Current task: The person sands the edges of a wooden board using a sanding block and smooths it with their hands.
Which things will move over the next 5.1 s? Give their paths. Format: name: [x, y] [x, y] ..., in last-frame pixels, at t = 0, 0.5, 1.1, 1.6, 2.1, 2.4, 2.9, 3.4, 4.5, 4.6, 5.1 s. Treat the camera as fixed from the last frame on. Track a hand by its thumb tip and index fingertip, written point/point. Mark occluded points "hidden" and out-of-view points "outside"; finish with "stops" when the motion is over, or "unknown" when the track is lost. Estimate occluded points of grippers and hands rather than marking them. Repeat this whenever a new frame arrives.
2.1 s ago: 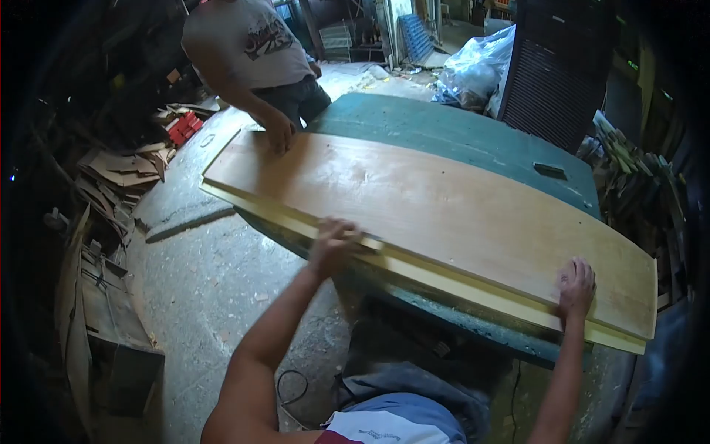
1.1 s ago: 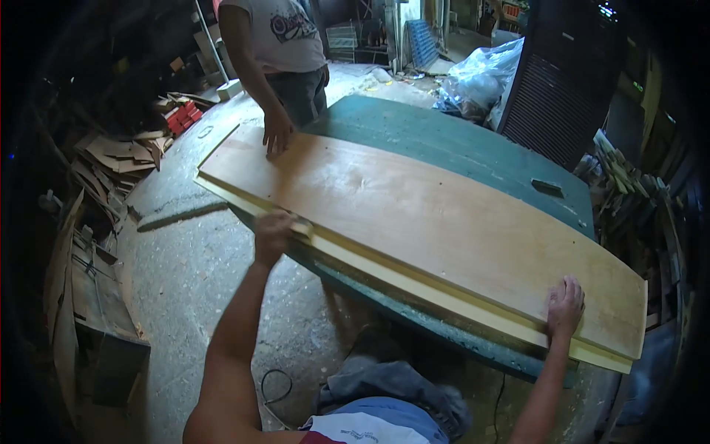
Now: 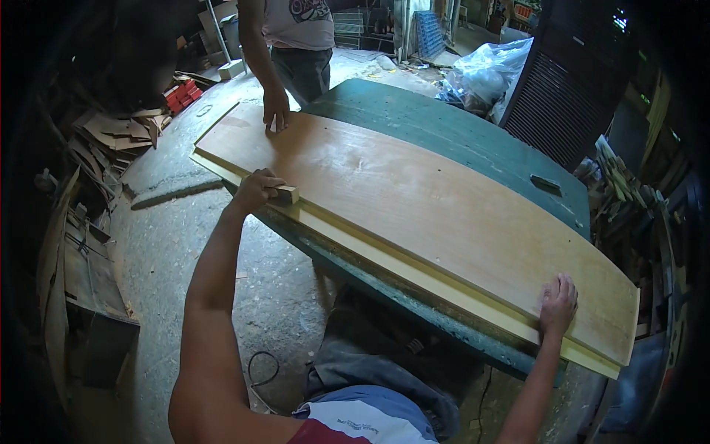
wooden sanding block with dark sandpaper: [280, 193] [411, 278] [428, 270] [377, 253] [303, 210] [362, 249] [315, 221] [301, 216] [474, 278] [459, 251] [455, 291]
left hand: [278, 194]/[287, 183] [399, 279]/[411, 265] [412, 269]/[425, 259] [370, 248]/[374, 238] [309, 213]/[306, 200] [350, 241]/[359, 233] [309, 220]/[317, 212] [305, 221]/[313, 212] [462, 286]/[473, 270] [456, 261]/[462, 244] [443, 298]/[449, 277]
right hand: [548, 288]/[562, 276] [547, 289]/[561, 278] [546, 291]/[561, 279] [546, 291]/[559, 279] [548, 291]/[560, 279] [549, 290]/[561, 276] [549, 292]/[561, 278] [550, 289]/[561, 278] [548, 289]/[560, 281] [549, 289]/[561, 280] [502, 314]/[531, 291]

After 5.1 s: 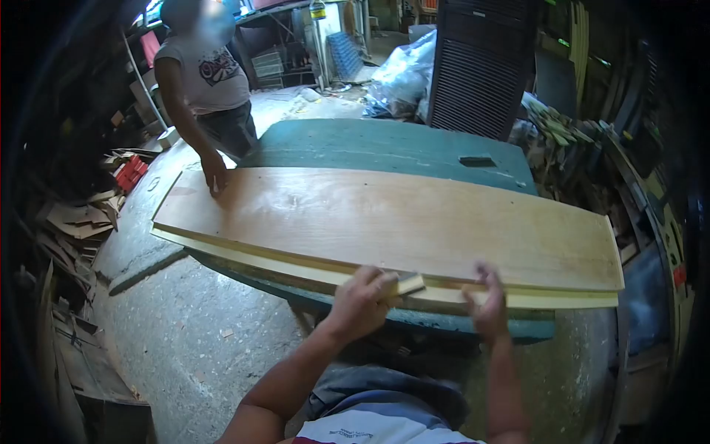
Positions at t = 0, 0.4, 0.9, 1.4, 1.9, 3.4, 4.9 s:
wooden sanding block with dark sandpaper: [401, 285] [433, 329] [422, 301] [428, 304] [406, 282] [404, 282] [364, 229]
left hand: [392, 294]/[389, 275] [417, 342]/[425, 322] [395, 292]/[391, 265] [419, 314]/[422, 287] [397, 290]/[406, 272] [400, 292]/[406, 270] [360, 237]/[363, 216]
right hand: [458, 291]/[480, 261] [433, 331]/[436, 315] [439, 307]/[443, 302] [423, 303]/[431, 295] [433, 278]/[454, 255] [439, 280]/[454, 255] [425, 302]/[456, 280]

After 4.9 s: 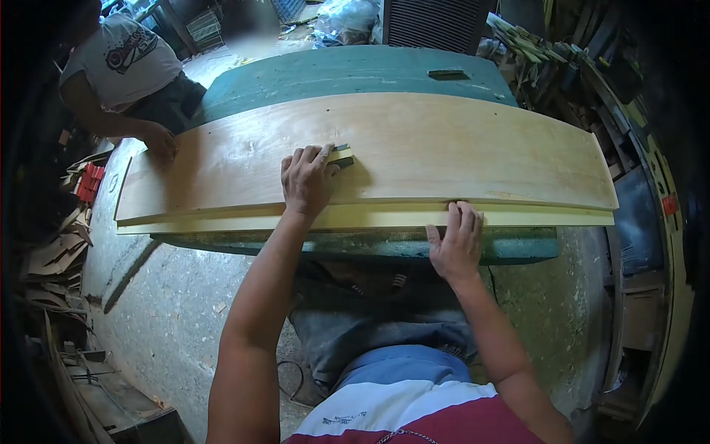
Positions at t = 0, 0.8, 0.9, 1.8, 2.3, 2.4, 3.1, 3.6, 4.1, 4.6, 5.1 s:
wooden sanding block with dark sandpaper: [335, 159] [334, 158] [334, 158] [384, 206] [465, 206] [407, 206] [492, 207] [433, 209] [381, 207] [378, 208] [335, 209]
left hand: [332, 169]/[332, 144] [332, 168]/[331, 146] [331, 167]/[331, 145] [380, 223]/[385, 193] [460, 216]/[465, 196] [404, 221]/[411, 198] [476, 217]/[488, 195] [432, 218]/[439, 194] [383, 218]/[381, 197] [374, 219]/[376, 206] [343, 219]/[339, 197]
right hand: [420, 229]/[449, 201] [327, 275]/[343, 253] [319, 305]/[322, 293] [515, 184]/[529, 169] [528, 184]/[529, 172] stops

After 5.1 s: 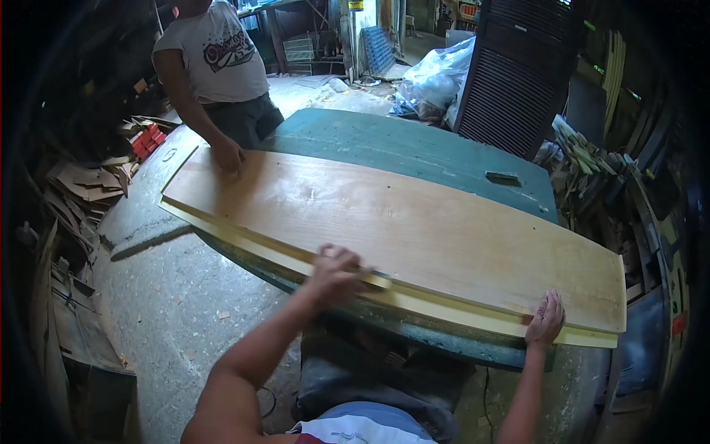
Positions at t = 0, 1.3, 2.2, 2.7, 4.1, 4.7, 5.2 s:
wooden sanding block with dark sandpaper: [367, 279] [454, 303] [329, 271] [269, 251] [424, 306] [458, 316] [382, 284]
left hand: [371, 289]/[374, 270] [445, 310]/[457, 293] [326, 271]/[330, 260] [267, 249]/[271, 240] [420, 318]/[429, 296] [448, 324]/[460, 304] [377, 296]/[390, 273]
right hand: [544, 300]/[549, 292] [543, 300]/[550, 293] [545, 299]/[552, 291] [543, 299]/[553, 291] [548, 277]/[560, 266] stops

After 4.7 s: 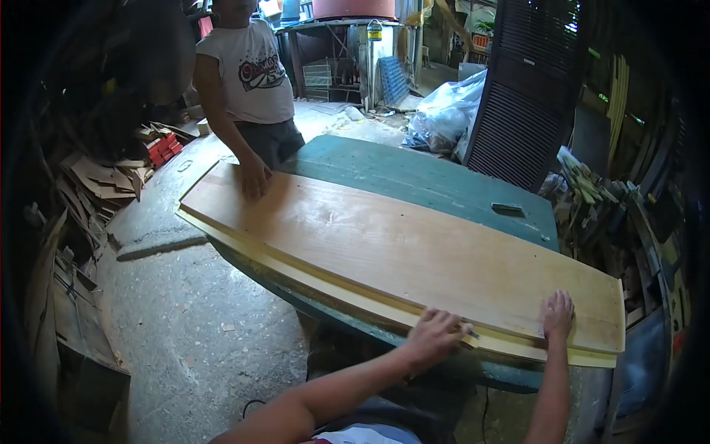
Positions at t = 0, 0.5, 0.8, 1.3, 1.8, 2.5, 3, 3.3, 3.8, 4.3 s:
wooden sanding block with dark sandpaper: [463, 334] [393, 302] [491, 331] [401, 306] [424, 311] [464, 326] [485, 329] [429, 313] [512, 337] [410, 308]
left hand: [452, 341]/[465, 323] [388, 314]/[401, 293] [477, 337]/[491, 321] [394, 316]/[401, 305] [423, 320]/[432, 301] [452, 330]/[464, 315] [476, 336]/[487, 318] [424, 323]/[438, 303] [499, 341]/[512, 325] [407, 315]/[422, 299]

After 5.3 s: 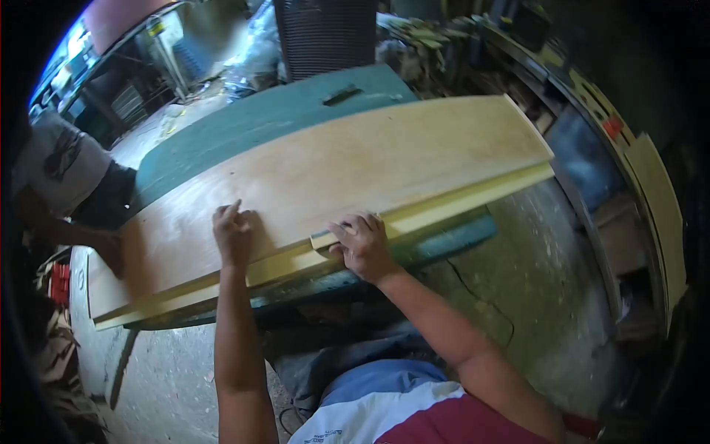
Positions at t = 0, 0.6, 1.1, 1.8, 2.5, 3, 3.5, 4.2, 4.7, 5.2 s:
wooden sanding block with dark sandpaper: [334, 238] [488, 186] [436, 207] [484, 187] [439, 205] [432, 206] [446, 197] [543, 171] [508, 180] [486, 186]
right hand: [335, 247]/[334, 226] [496, 189]/[488, 173] [444, 208]/[439, 194] [486, 191]/[486, 178] [453, 185]/[477, 196] [442, 186]/[480, 200] [431, 188]/[467, 195] [537, 163]/[550, 167] [499, 172]/[524, 179] [473, 178]/[503, 184]

